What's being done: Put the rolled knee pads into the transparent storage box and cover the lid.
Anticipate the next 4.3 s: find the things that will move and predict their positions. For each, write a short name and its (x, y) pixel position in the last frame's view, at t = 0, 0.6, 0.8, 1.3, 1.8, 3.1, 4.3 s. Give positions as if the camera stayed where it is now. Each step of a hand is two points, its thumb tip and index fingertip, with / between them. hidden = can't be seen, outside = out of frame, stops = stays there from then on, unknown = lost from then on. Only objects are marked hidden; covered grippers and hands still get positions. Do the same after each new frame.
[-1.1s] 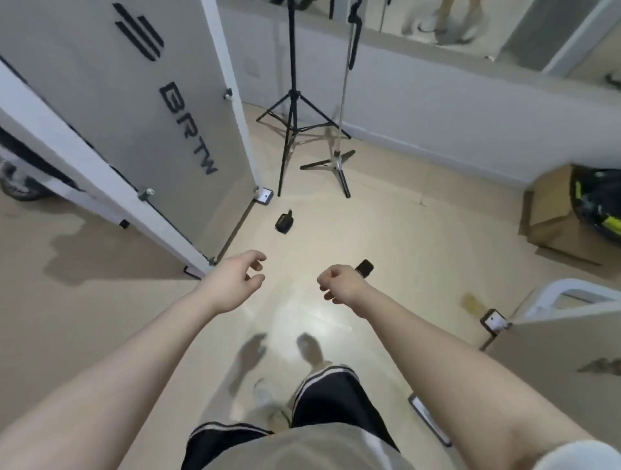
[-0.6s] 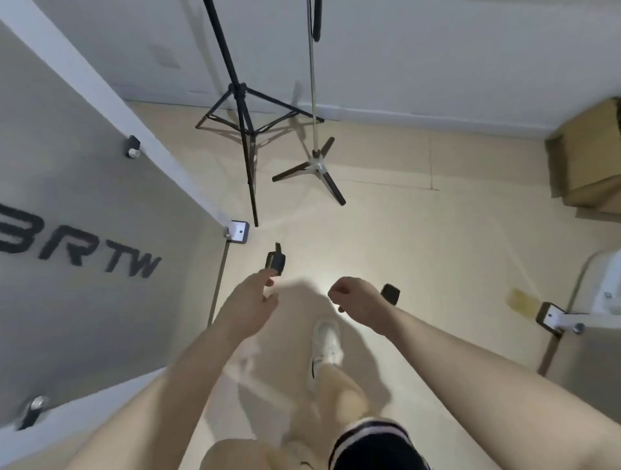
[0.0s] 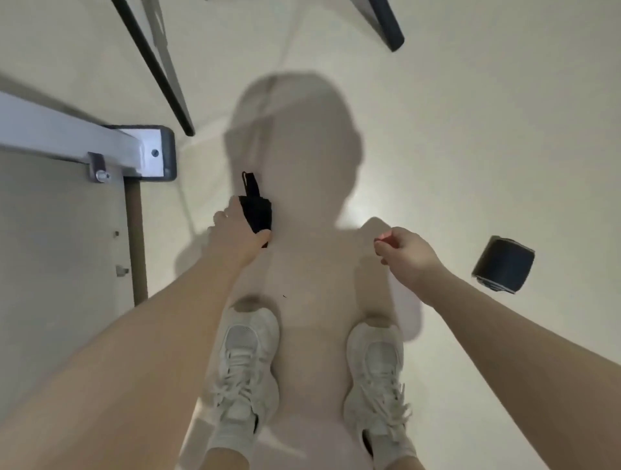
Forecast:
rolled black knee pad with yellow lettering and loop: (255, 215) (399, 223) (417, 238) outside hidden hidden hidden
rolled black knee pad with gray edge: (504, 265) (499, 264) (483, 258) outside hidden hidden hidden
left hand: (266, 230)/(238, 200) (408, 248)/(387, 202) (425, 264)/(404, 221) outside unknown
right hand: (376, 242)/(375, 248) (498, 254)/(534, 250) (467, 259)/(492, 258) outside unknown

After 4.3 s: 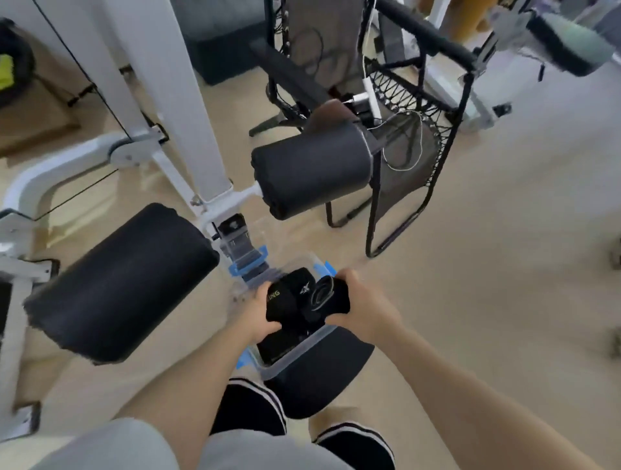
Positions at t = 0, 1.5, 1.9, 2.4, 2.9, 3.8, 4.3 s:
rolled black knee pad with yellow lettering and loop: (288, 296) (271, 319) (266, 325) stops
rolled black knee pad with gray edge: (328, 298) (303, 292) (303, 292) hidden hidden hidden hidden
transparent box lid with blue handle: (248, 260) (270, 258) (287, 305) (287, 309) (288, 312) (287, 310) (291, 303)
left hand: (280, 323)/(268, 279) (276, 350)/(247, 318) (217, 342)/(199, 333) (300, 326)/(277, 296) (305, 326)/(278, 295) (305, 325)/(276, 289) (247, 334)/(217, 345)
right hand: (328, 316)/(334, 279) (292, 253)/(265, 247) (327, 342)/(312, 328) (302, 293)/(305, 258) (317, 279)/(312, 257) (325, 272)/(324, 261) (275, 331)/(274, 287)

